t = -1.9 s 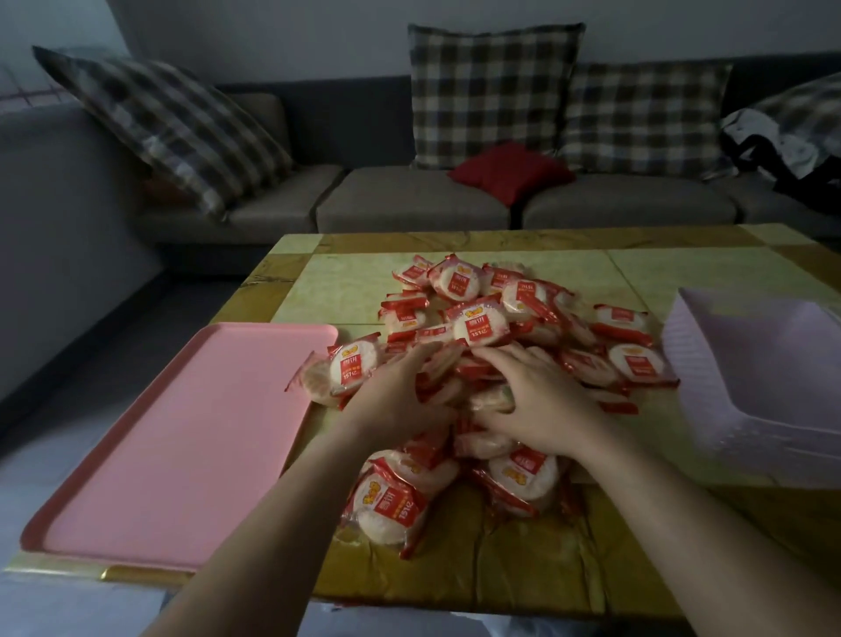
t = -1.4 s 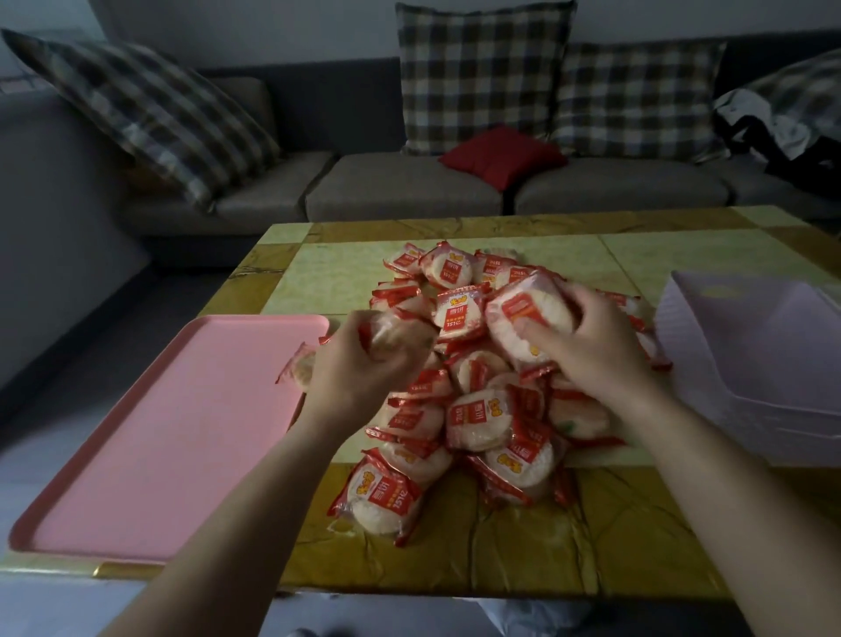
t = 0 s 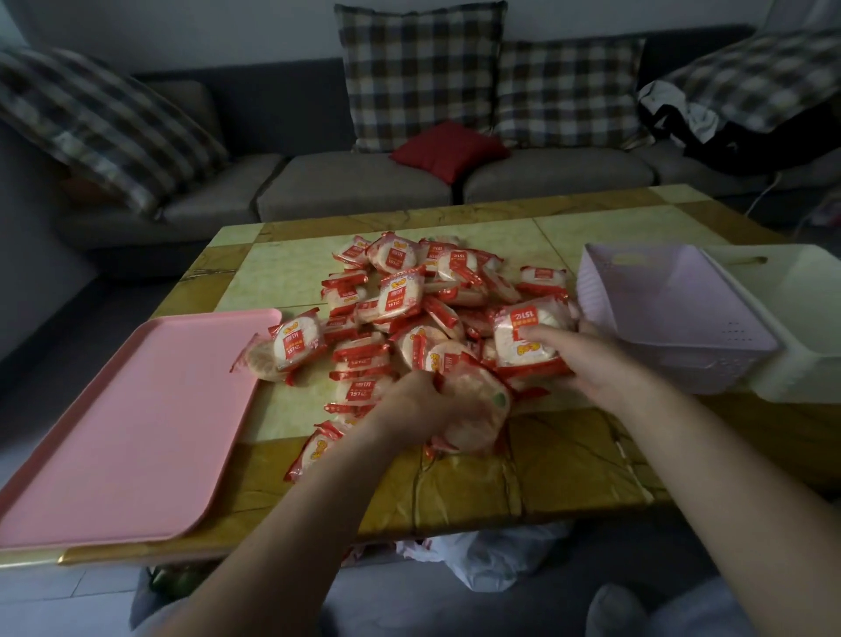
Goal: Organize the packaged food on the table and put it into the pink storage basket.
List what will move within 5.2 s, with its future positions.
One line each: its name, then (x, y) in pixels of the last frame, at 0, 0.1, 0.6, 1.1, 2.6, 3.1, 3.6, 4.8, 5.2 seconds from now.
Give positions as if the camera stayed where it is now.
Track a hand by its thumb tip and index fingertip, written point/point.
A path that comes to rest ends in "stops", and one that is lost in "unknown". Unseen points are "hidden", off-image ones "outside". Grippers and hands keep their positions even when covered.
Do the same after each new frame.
bunch of red-edged rice cracker packets: (532, 336) (525, 350) (523, 345) (693, 253) (772, 346) stops
red-edged rice cracker packet: (470, 407) (481, 418) (460, 394) (592, 269) (659, 241) (613, 242) (648, 255) (667, 270) (642, 296)
red-edged rice cracker packet: hidden hidden hidden hidden (629, 313) (641, 319) (653, 325) (715, 307) (707, 279)
left hand: (489, 404)/(458, 399) (493, 414)/(460, 406) (471, 394)/(435, 382) (592, 271)/(529, 243) (631, 265)/(603, 258) (594, 274)/(568, 240) (623, 273)/(611, 260) (624, 253)/(632, 262) (616, 293)/(643, 259)
right hand: (510, 329)/(533, 313) (507, 341)/(526, 334) (504, 343)/(512, 333) (651, 265)/(693, 235) (694, 265)/(677, 255) (633, 330)/(620, 314) (642, 320)/(649, 299) (729, 310)/(706, 313) (718, 304)/(694, 283)

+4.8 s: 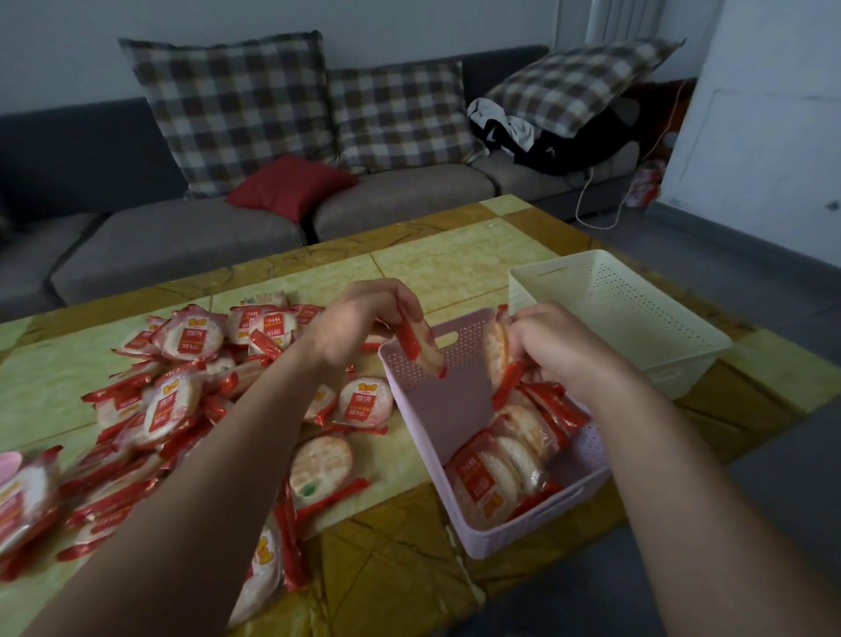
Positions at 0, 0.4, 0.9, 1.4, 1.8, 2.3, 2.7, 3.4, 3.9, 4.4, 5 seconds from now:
red-edged rice cracker packet: (419, 341) (423, 361) (420, 375) (420, 375) hidden hidden hidden hidden hidden hidden hidden
red-edged rice cracker packet: (499, 355) (484, 328) (470, 338) (436, 345) (429, 374) (432, 376) hidden hidden hidden hidden hidden
red-edged rice cracker packet: hidden hidden hidden hidden (481, 482) (493, 467) (435, 381) (434, 388) hidden hidden hidden
red-edged rice cracker packet: hidden hidden hidden hidden hidden hidden (490, 473) (474, 432) (443, 397) (444, 399) hidden
red-edged rice cracker packet: hidden hidden hidden hidden hidden hidden hidden (527, 461) (527, 461) (520, 475) (469, 418)
left hand: (400, 312)/(415, 318) (420, 347)/(438, 304) (419, 312)/(418, 294) (423, 338)/(415, 315) (411, 364)/(413, 342) (418, 368)/(414, 348) (440, 342)/(429, 345) (423, 369)/(422, 357) (445, 402)/(426, 319) (435, 396)/(421, 325) (451, 374)/(419, 332)
right hand: (517, 353)/(506, 352) (508, 346)/(484, 326) (484, 358)/(468, 318) (455, 333)/(469, 289) (469, 426)/(465, 401) (495, 450)/(478, 420) (447, 372)/(433, 354) (485, 431)/(462, 409) (463, 382)/(436, 355) (543, 455)/(524, 432) (482, 380)/(487, 392)

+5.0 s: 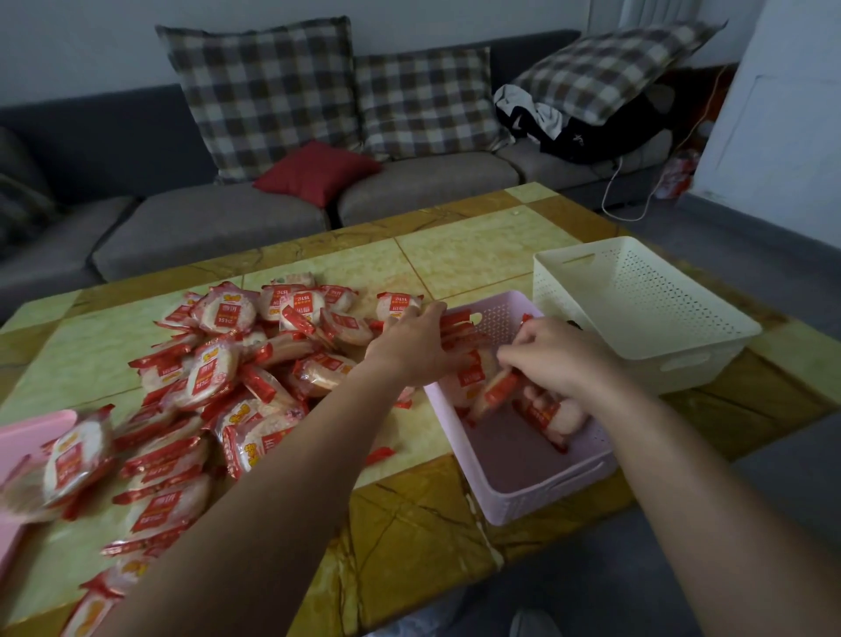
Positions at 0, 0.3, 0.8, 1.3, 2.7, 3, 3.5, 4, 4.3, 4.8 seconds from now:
red-edged rice cracker packet: (494, 391) (474, 386) (478, 393) hidden hidden hidden hidden hidden hidden hidden
red-edged rice cracker packet: (555, 415) (555, 415) (560, 422) (530, 427) (488, 409) hidden hidden hidden hidden hidden
red-edged rice cracker packet: (534, 348) (534, 348) (534, 348) (534, 348) (537, 362) (521, 393) (495, 409) (492, 419) (490, 426) (490, 426)
bunch of red-edged rice cracker packets: hidden hidden hidden hidden hidden hidden (270, 446) (270, 446) (270, 526) (294, 499)
bunch of red-edged rice cracker packets: hidden hidden hidden hidden hidden hidden (163, 478) (163, 478) (133, 486) (142, 489)
left hand: (476, 352)/(445, 311) (487, 387)/(472, 324) (472, 366)/(483, 332) (480, 379)/(506, 375) (484, 392)/(475, 349) (476, 381)/(476, 345) (487, 409)/(478, 346) (350, 399)/(339, 363) (222, 499)/(202, 474) (177, 508)/(176, 454)
right hand: (507, 357)/(511, 368) (498, 344)/(492, 346) (557, 383)/(547, 371) (541, 428)/(526, 395) (539, 355)/(527, 340) (521, 352)/(524, 372) (510, 364)/(515, 372) (358, 371)/(349, 371) (254, 522)/(311, 466) (263, 513)/(297, 441)

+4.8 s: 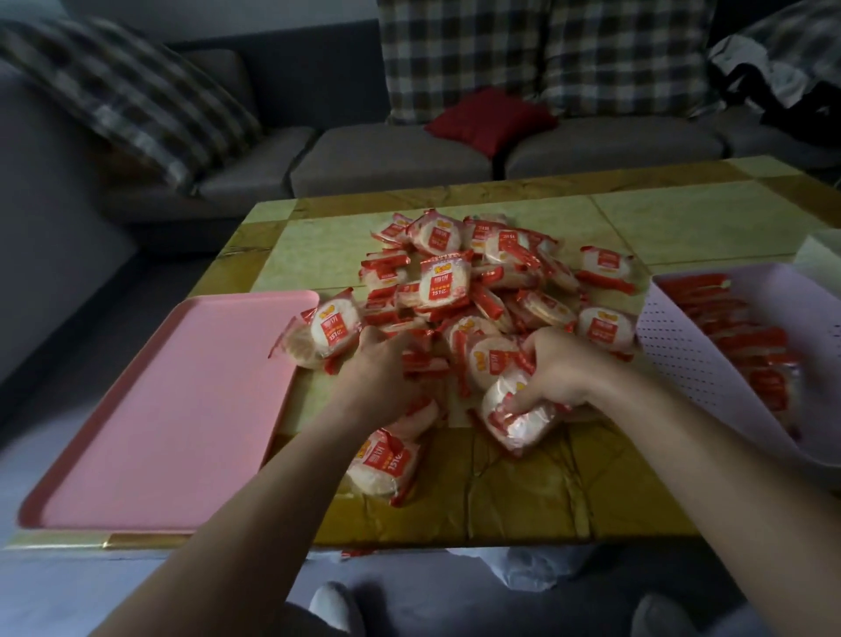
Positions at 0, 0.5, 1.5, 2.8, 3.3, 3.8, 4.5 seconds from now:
bunch of red-edged rice cracker packets: (519, 410) (493, 385) (389, 381) (455, 322) (588, 260) outside outside
bunch of red-edged rice cracker packets: (410, 361) (395, 382) (381, 445) (402, 309) (457, 255) (830, 406) outside
left hand: (423, 387)/(421, 343) (396, 368)/(387, 380) (391, 410)/(339, 373) (439, 322)/(425, 312) (444, 244)/(440, 282) outside/(810, 346) outside/(799, 340)
right hand: (500, 412)/(520, 361) (486, 383)/(491, 330) (395, 362)/(407, 370) (455, 302)/(432, 320) (576, 238)/(566, 237) outside outside/(827, 297)

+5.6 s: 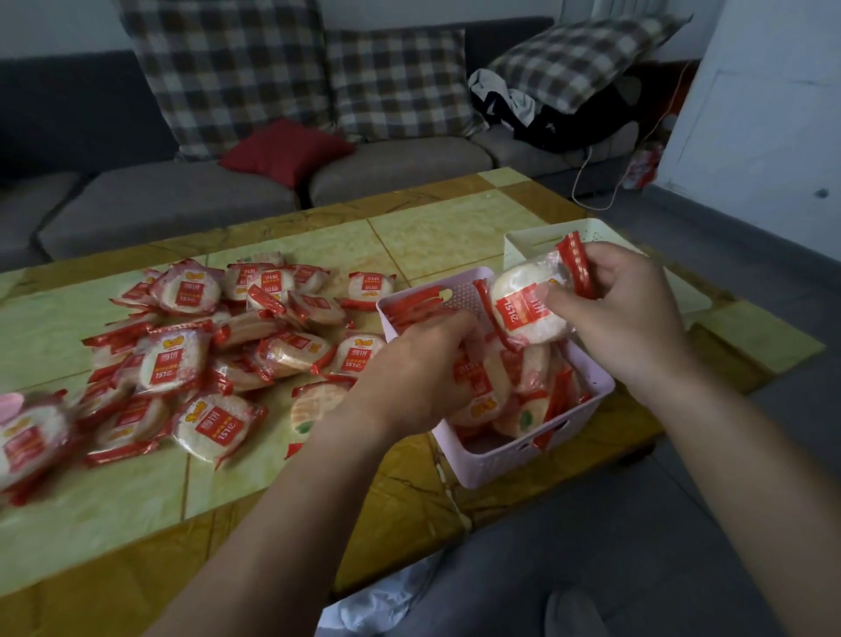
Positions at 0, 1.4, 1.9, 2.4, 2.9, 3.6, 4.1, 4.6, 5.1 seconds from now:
red-edged rice cracker packet: (534, 299) (484, 397) (498, 414) (488, 419) hidden hidden hidden hidden hidden
red-edged rice cracker packet: hidden hidden (533, 368) (549, 347) (489, 400) (473, 417) (480, 421) (469, 419) (494, 415)
left hand: (467, 385)/(479, 348) (473, 401)/(477, 352) (518, 408)/(471, 386) (478, 395)/(454, 366) (459, 374)/(447, 364) (444, 283)/(419, 296) (446, 292)/(417, 303) (459, 352)/(469, 316) (488, 426)/(474, 318)
right hand: (536, 284)/(545, 255) (479, 402)/(457, 378) (513, 381)/(532, 360) (552, 311)/(541, 324) (512, 405)/(499, 382) (468, 414)/(475, 390) (486, 426)/(463, 391) (484, 437)/(464, 405) (527, 390)/(560, 371)

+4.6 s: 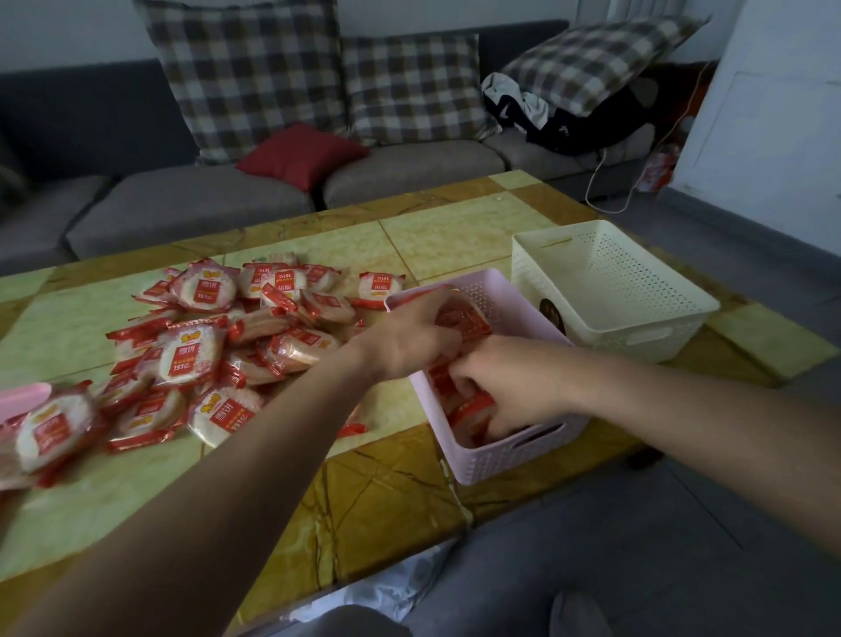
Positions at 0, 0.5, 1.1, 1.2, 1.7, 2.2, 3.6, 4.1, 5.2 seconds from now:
red-edged rice cracker packet: (473, 415) (498, 413) hidden hidden hidden hidden hidden hidden hidden
red-edged rice cracker packet: hidden (555, 389) (528, 372) (503, 412) (493, 426) stops
red-edged rice cracker packet: hidden hidden hidden hidden (559, 386) (559, 386) (538, 333) (476, 306) (457, 311)
left hand: (463, 349)/(474, 315) (491, 423)/(480, 317) (489, 411)/(470, 327) (478, 399)/(464, 327) (450, 307)/(441, 308) (438, 302)/(449, 302) (464, 286)/(459, 289) (454, 281)/(461, 283) (240, 429)/(194, 403)
right hand: (487, 433)/(468, 402) (530, 387)/(563, 369) (543, 354)/(519, 354) (524, 405)/(496, 393) (524, 305)/(504, 312) (471, 291)/(475, 295) (517, 324)/(499, 303) (491, 309)/(494, 291) (307, 411)/(317, 391)

